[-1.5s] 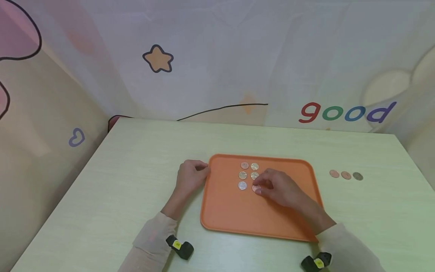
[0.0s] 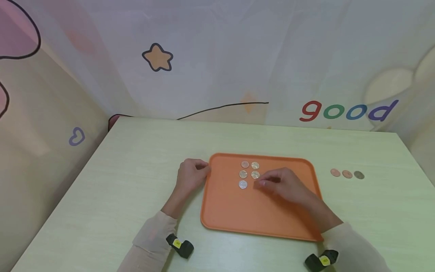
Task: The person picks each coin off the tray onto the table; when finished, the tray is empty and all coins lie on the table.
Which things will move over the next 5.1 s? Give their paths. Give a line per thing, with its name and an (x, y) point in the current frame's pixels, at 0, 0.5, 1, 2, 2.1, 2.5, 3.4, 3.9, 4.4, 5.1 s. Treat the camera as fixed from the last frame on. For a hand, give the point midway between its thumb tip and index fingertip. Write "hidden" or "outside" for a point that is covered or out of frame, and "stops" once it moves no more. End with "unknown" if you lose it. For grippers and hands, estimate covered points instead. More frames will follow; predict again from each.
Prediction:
copper coin: (260, 184) (264, 179) (266, 180) (280, 175) (282, 175) (294, 175) (326, 178) (338, 182) (339, 183) (342, 182)
right hand: (256, 180) (262, 175) (265, 176) (279, 170) (281, 170) (291, 171) (324, 174) (331, 177) (338, 177) (340, 175)

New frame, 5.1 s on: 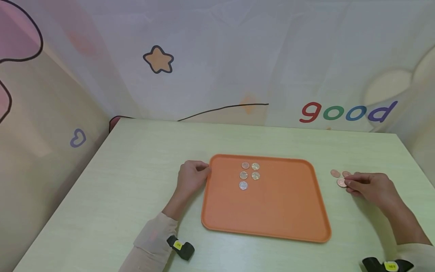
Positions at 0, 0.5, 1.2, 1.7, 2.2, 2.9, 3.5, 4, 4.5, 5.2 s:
right hand: (340, 176) (341, 178) (341, 179) (341, 182) (324, 180) (288, 177) (265, 175) (256, 174) (254, 171) (254, 170)

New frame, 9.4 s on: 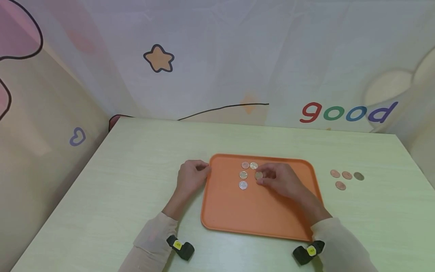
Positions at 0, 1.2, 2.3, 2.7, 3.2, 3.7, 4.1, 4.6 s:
pale gold coin: (259, 175) (265, 177) (275, 173) (281, 173) (291, 173) (305, 174) (319, 176) (330, 177)
right hand: (256, 173) (262, 174) (271, 170) (277, 170) (286, 171) (300, 173) (310, 175) (323, 176)

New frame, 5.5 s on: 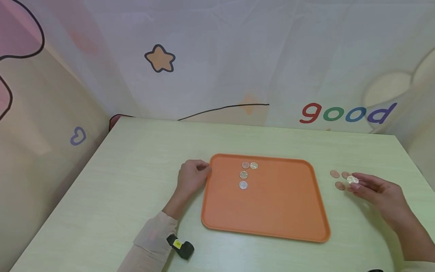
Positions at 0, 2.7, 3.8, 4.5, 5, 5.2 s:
right hand: (345, 178) (353, 183) (307, 178) (272, 180) (255, 181) (250, 181)

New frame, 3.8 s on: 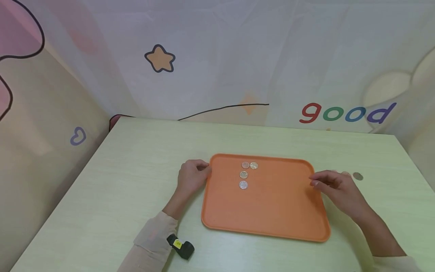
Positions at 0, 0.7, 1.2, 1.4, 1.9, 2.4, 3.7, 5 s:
right hand: (307, 178) (272, 180) (255, 181) (250, 181) (242, 181) (243, 181) (243, 184) (243, 186)

